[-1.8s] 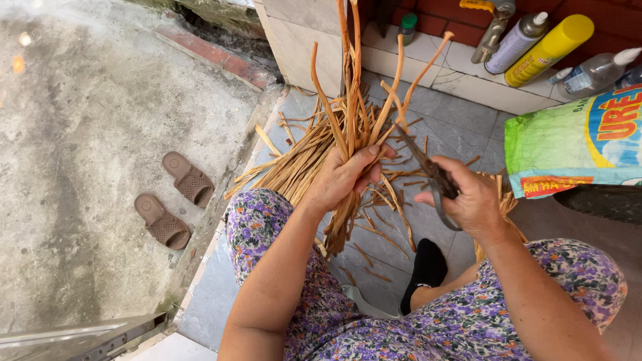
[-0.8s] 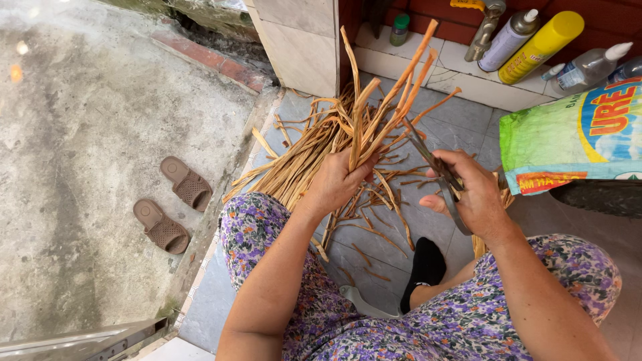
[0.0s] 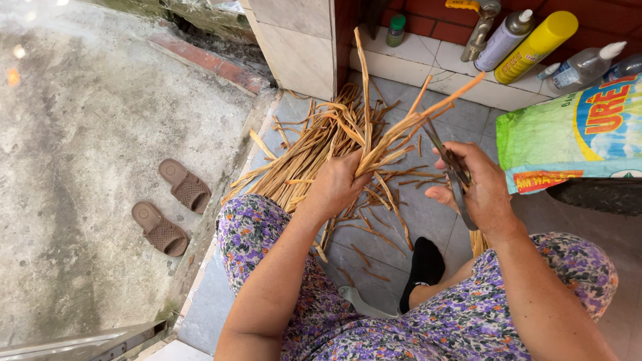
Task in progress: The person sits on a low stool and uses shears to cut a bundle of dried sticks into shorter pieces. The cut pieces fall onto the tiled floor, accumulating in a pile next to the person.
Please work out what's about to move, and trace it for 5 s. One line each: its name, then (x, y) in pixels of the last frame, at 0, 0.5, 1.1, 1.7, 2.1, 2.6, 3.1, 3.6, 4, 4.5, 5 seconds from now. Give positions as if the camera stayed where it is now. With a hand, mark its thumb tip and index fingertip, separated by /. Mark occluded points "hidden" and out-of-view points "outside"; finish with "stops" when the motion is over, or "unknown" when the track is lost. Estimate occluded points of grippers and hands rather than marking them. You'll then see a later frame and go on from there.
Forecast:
black-handled metal shears: (450, 168) (451, 172) (439, 171) (460, 172) (432, 176) (441, 184) (448, 163) (445, 171) (437, 178) (442, 163) (474, 158)
thin bundle of dried stalks: (363, 160) (361, 158) (363, 166) (338, 149) (356, 167) (366, 193) (385, 195) (348, 170) (330, 162) stops
left hand: (372, 172)/(368, 160) (368, 169)/(363, 158) (369, 177)/(374, 151) (353, 160)/(359, 131) (361, 173)/(371, 146) (386, 199)/(393, 177) (386, 213)/(392, 171) (361, 173)/(372, 140) (331, 157)/(350, 131) (332, 161)/(354, 135) (341, 166)/(353, 141)
right hand: (425, 192)/(444, 147) (430, 200)/(445, 159) (418, 191)/(430, 155) (435, 178)/(441, 156) (411, 190)/(413, 171) (418, 191)/(417, 170) (429, 171)/(432, 147) (424, 183)/(433, 157) (422, 193)/(415, 179) (424, 173)/(419, 160) (459, 173)/(452, 155)

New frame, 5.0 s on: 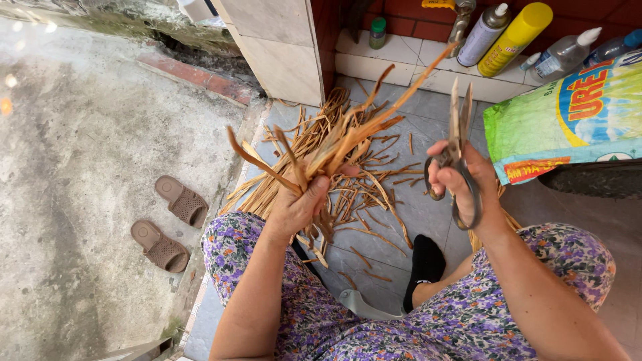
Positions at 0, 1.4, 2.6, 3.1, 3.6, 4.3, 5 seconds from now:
black-handled metal shears: (455, 155) (376, 179) (451, 111) (457, 134) (462, 153) (443, 124) (445, 123)
thin bundle of dried stalks: (315, 172) (328, 162) (195, 197) (210, 279) (226, 267) (200, 248) (200, 248)
left hand: (325, 174)/(336, 148) (343, 136)/(344, 114) (215, 183)/(220, 178) (255, 286)/(253, 286) (277, 292)/(267, 308) (299, 223)/(287, 204) (291, 206)/(280, 197)
right hand: (441, 172)/(435, 154) (352, 210)/(367, 171) (453, 101)/(441, 108) unknown

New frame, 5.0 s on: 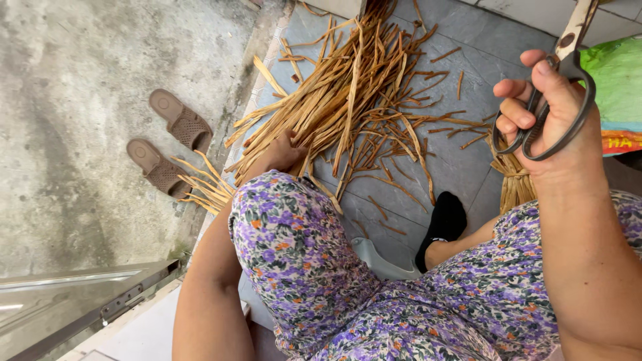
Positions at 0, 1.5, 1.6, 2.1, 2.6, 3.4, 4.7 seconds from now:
black-handled metal shears: (557, 75) (413, 166) (419, 164) (588, 113) (584, 75) (523, 68) outside
thick bundle of dried stalks: (316, 115) (388, 143) (394, 143) (518, 113) (428, 118) (440, 123) (420, 128)
left hand: (306, 150)/(293, 136) (379, 102)/(396, 109) (384, 104)/(408, 113) (424, 117)/(412, 121) (449, 154)/(443, 110) (439, 153)/(417, 98) (433, 151)/(429, 133)
right hand: (545, 66)/(533, 72) (400, 190)/(401, 128) (401, 179)/(401, 127) (502, 140)/(526, 89) (541, 92)/(557, 52) (480, 105)/(534, 57) (613, 80)/outside

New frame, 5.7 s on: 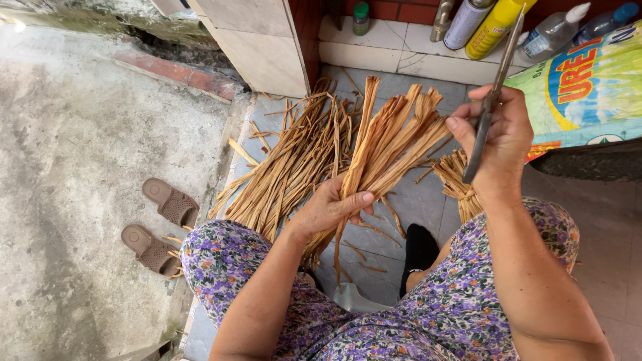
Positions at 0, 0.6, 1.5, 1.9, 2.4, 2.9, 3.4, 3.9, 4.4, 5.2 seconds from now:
black-handled metal shears: (490, 105) (486, 147) (427, 159) (426, 160) (467, 132) (472, 134) (471, 138) (430, 138) (418, 162) (367, 233)
thick bundle of dried stalks: (366, 175) (341, 164) (335, 168) (345, 176) (341, 172) (338, 179) (348, 189) (339, 161) (395, 146) (304, 149)
left hand: (371, 194)/(374, 191) (347, 181)/(346, 180) (351, 184)/(345, 160) (355, 192)/(348, 169) (348, 191)/(345, 183) (343, 203)/(343, 197) (353, 214)/(352, 195) (361, 187)/(357, 164) (382, 187)/(365, 156) (288, 104)/(293, 85)
right hand: (447, 122)/(473, 99) (446, 161)/(449, 126) (406, 181)/(413, 149) (405, 183)/(415, 147) (438, 147)/(443, 128) (440, 151)/(446, 116) (438, 160)/(443, 124) (402, 163)/(409, 125) (387, 148)/(402, 122) (356, 242)/(346, 217)

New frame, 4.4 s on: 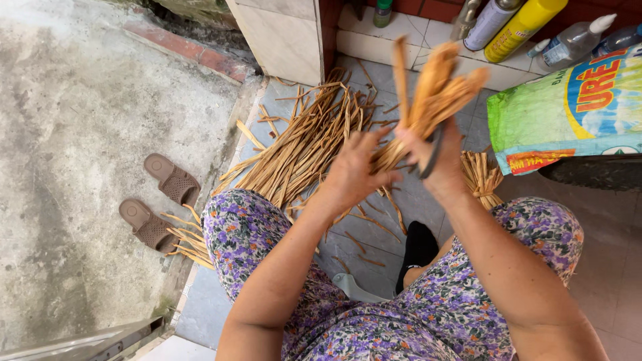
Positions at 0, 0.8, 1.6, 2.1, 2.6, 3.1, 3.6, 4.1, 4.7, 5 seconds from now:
black-handled metal shears: (433, 148) (376, 217) (436, 134) (417, 146) (426, 141) (451, 132) (465, 127) (441, 137) (437, 135) (443, 139)
thick bundle of dried stalks: (411, 130) (318, 125) (251, 95) (330, 111) (337, 116) (345, 126) (337, 123) (339, 127) (332, 118) (337, 127)
left hand: (395, 171)/(380, 138) (306, 76)/(312, 58) (228, 63)/(273, 60) (341, 113)/(346, 126) (348, 121)/(342, 139) (352, 131)/(345, 141) (339, 122)/(339, 143) (345, 128)/(338, 144) (335, 123)/(330, 138) (352, 138)/(346, 125)
right hand: (403, 132)/(421, 106) (363, 225)/(357, 198) (418, 155)/(429, 120) (403, 176)/(414, 128) (409, 167)/(420, 122) (425, 153)/(439, 111) (437, 157)/(451, 113) (415, 165)/(431, 121) (413, 164)/(428, 122) (419, 155)/(432, 124)

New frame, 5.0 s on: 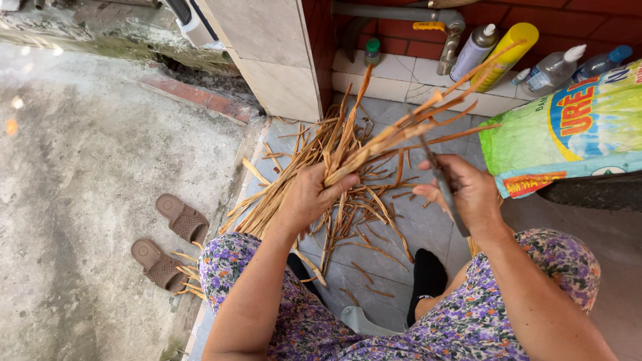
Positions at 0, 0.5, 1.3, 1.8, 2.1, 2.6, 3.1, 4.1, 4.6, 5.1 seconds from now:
black-handled metal shears: (439, 174) (426, 176) (415, 201) (420, 200) (420, 203) (421, 182) (434, 179) (463, 164) (433, 171) (458, 162)
thick bundle of dried stalks: (339, 168) (330, 159) (332, 166) (333, 169) (337, 169) (329, 160) (321, 160) (318, 154) (325, 158) (334, 172)
left hand: (353, 178)/(348, 165) (335, 162)/(332, 182) (342, 165)/(340, 165) (344, 173)/(342, 161) (348, 173)/(344, 164) (335, 162)/(331, 168) (328, 161)/(329, 165) (323, 155)/(326, 164) (331, 159)/(332, 167) (340, 174)/(336, 184)
right hand: (418, 190)/(427, 162) (410, 199)/(417, 164) (395, 214)/(395, 187) (403, 214)/(395, 191) (400, 217)/(395, 192) (404, 203)/(405, 181) (411, 193)/(415, 166) (431, 176)/(440, 156) (410, 187)/(416, 165) (435, 175)/(436, 146)

